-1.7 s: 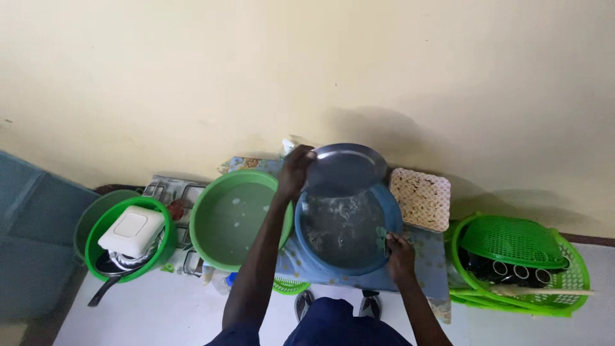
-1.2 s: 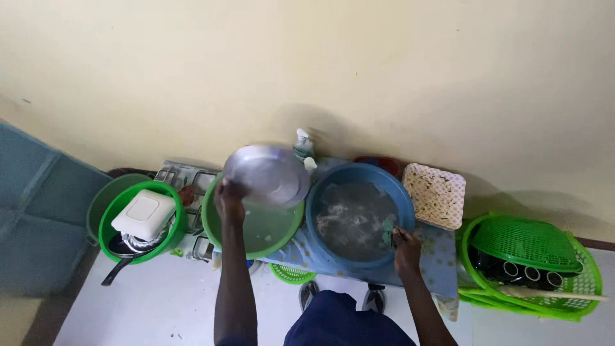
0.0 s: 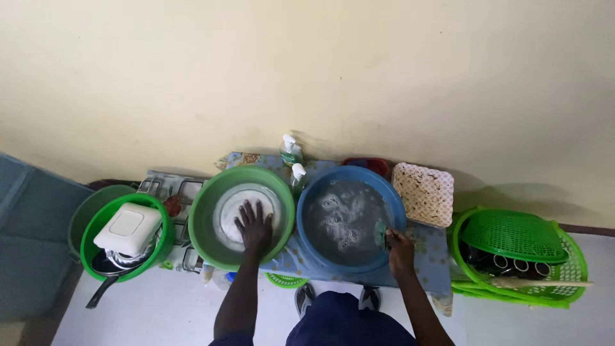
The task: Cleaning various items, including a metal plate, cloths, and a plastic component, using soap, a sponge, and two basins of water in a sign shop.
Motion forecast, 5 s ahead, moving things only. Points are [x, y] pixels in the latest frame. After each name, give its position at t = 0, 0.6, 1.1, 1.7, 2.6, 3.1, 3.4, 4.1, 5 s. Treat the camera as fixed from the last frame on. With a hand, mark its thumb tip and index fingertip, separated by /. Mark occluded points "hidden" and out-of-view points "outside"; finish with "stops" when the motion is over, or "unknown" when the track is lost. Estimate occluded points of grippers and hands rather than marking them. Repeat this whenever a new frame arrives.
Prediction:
green scouring sponge: [381, 234] [383, 234] [358, 219] [327, 218] [335, 220] [327, 218] [326, 212] [322, 208] [317, 207]
square patterned plate with dark crumbs: [423, 194] [423, 194] [423, 194] [423, 194] [421, 199] [421, 195] [429, 197] [404, 216] [358, 231]
left hand: [272, 215]/[258, 201] [277, 211]/[271, 204] [360, 226]/[349, 207] [326, 223]/[324, 216] [337, 218]/[338, 217] [327, 217]/[329, 219] [326, 208]/[326, 213] [325, 203]/[325, 205] [317, 204]/[319, 204]
right hand: [388, 229]/[387, 226] [390, 228]/[387, 224] [365, 219]/[363, 214] [426, 209]/[449, 203] [440, 219]/[446, 219] [432, 209]/[449, 213] [448, 208]/[452, 214] [419, 207]/[418, 200] [425, 214]/[441, 209]

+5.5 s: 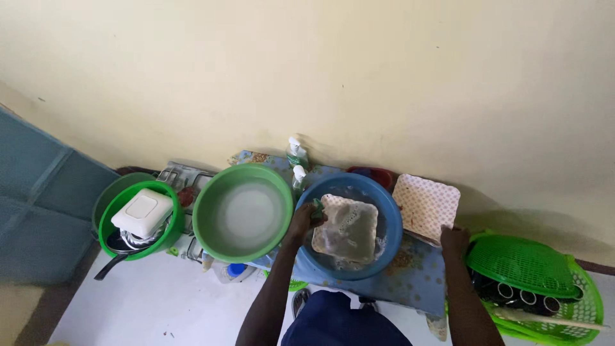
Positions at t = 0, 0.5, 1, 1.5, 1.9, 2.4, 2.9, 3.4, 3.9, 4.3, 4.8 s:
square patterned plate with red smear: [426, 207] [438, 207] [433, 201] [370, 219] [354, 211] [344, 220] [346, 221] [346, 221] [347, 228] stops
square patterned plate with orange stains: hidden [408, 206] [408, 206] [408, 206] [408, 206] [408, 206] [408, 206] [408, 206] [408, 206] [408, 206] [422, 207]
left hand: [316, 206]/[318, 206] [317, 204]/[319, 205] [312, 205]/[313, 206] [314, 206]/[317, 205] [313, 205]/[316, 205] [313, 203]/[317, 204] [314, 209]/[314, 209] [314, 206]/[316, 208] [329, 212]/[327, 209] [319, 207]/[322, 208] [320, 206]/[324, 211]
right hand: [442, 222]/[453, 227] [471, 221]/[478, 222] [468, 229]/[477, 222] [404, 226]/[407, 213] [376, 229]/[391, 214] [356, 245]/[361, 222] [342, 246]/[341, 228] [343, 239]/[347, 232] [357, 234]/[361, 230] [429, 216]/[443, 205] [433, 229]/[443, 228]

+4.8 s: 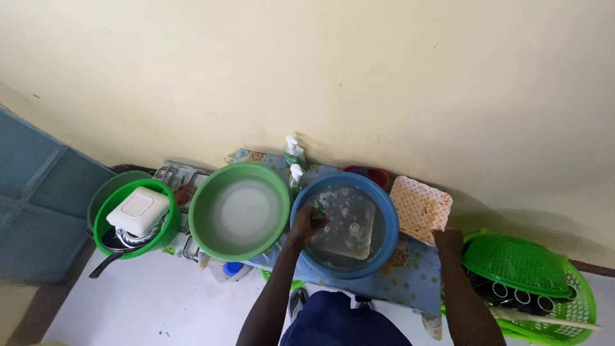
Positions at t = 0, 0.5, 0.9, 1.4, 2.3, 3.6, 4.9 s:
green scouring sponge: [318, 211] [321, 212] [319, 213] [321, 210] [359, 226] [322, 218] [322, 220]
square patterned plate with orange stains: [420, 209] [422, 208] [451, 203] [380, 217] [348, 225] stops
left hand: [318, 206]/[322, 211] [320, 206]/[323, 210] [318, 207]/[320, 208] [322, 205]/[326, 208] [333, 219]/[330, 215] [330, 220]/[323, 214] [328, 224]/[323, 216]
right hand: [430, 229]/[440, 229] [433, 222]/[446, 227] [473, 220]/[484, 223] [409, 223]/[409, 219] [355, 225]/[362, 217] [436, 229]/[438, 234] [440, 229]/[430, 232]

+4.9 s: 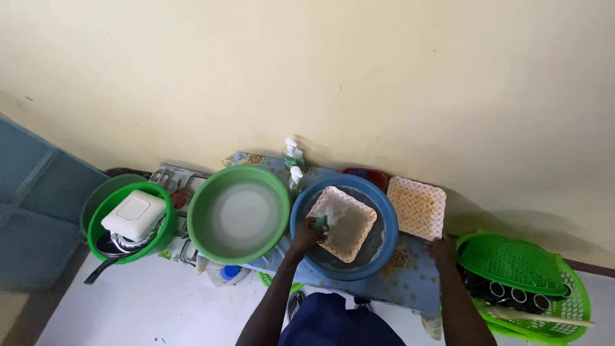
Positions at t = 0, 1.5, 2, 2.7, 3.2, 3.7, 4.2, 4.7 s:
green scouring sponge: [320, 223] [345, 226] [339, 218] [349, 229] [358, 242] [364, 238] [357, 236] [356, 219]
left hand: [326, 227]/[320, 220] [335, 216]/[339, 221] [322, 206]/[328, 211] [340, 219]/[342, 214] [349, 238]/[349, 229] [352, 226]/[355, 227] [348, 221]/[350, 225] [309, 172]/[310, 175]
right hand: [437, 231]/[426, 234] [350, 222]/[348, 223] [349, 229]/[350, 228] [357, 227]/[355, 226] [360, 235]/[361, 229] [368, 232]/[367, 229] [351, 229]/[361, 224] [362, 213]/[362, 216]

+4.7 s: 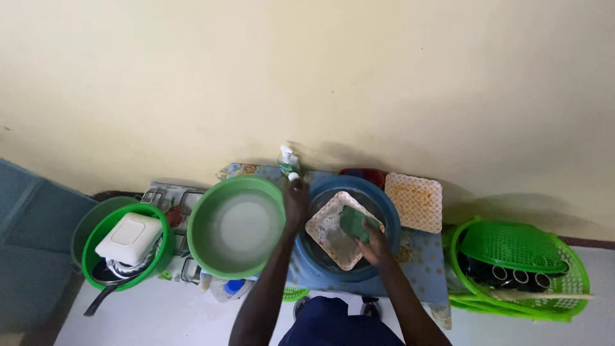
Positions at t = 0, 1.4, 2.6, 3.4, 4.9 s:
green scouring sponge: [357, 224] [328, 201] [372, 225] [371, 228] [322, 214]
square patterned plate with orange stains: [343, 230] [343, 230] [349, 226] [332, 219] [338, 191]
left hand: [306, 182]/[307, 185] [293, 165]/[284, 160] [339, 239]/[336, 228] [313, 201]/[316, 208] [301, 194]/[312, 198]
right hand: [361, 218]/[362, 220] [343, 191]/[335, 196] [389, 212]/[387, 221] [386, 217]/[383, 222] [307, 244]/[313, 218]

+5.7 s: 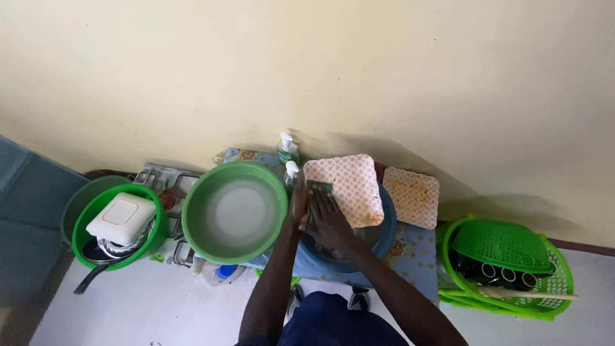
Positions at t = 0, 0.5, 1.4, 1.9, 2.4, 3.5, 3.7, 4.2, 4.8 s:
green scouring sponge: [320, 191] [319, 185] [349, 199] [369, 195] [355, 206] [359, 196] [373, 185] [342, 215] [364, 186]
square patterned plate with orange stains: [344, 191] [340, 178] [333, 181] [334, 177] [338, 184] [337, 177] [340, 179] [335, 170] [339, 167]
left hand: [316, 180]/[309, 167] [304, 189]/[318, 165] [307, 156]/[319, 167] [308, 164]/[311, 165] [315, 183]/[312, 187] [304, 198]/[308, 187] [315, 180]/[312, 190] [307, 183]/[308, 180] [320, 166]/[314, 170]
right hand: [301, 227]/[309, 194] [304, 214]/[306, 190] [346, 213]/[341, 204] [367, 182]/[376, 176] [356, 191]/[378, 191] [357, 188]/[376, 182] [373, 173]/[382, 172] [341, 199]/[342, 195] [362, 169]/[385, 163]

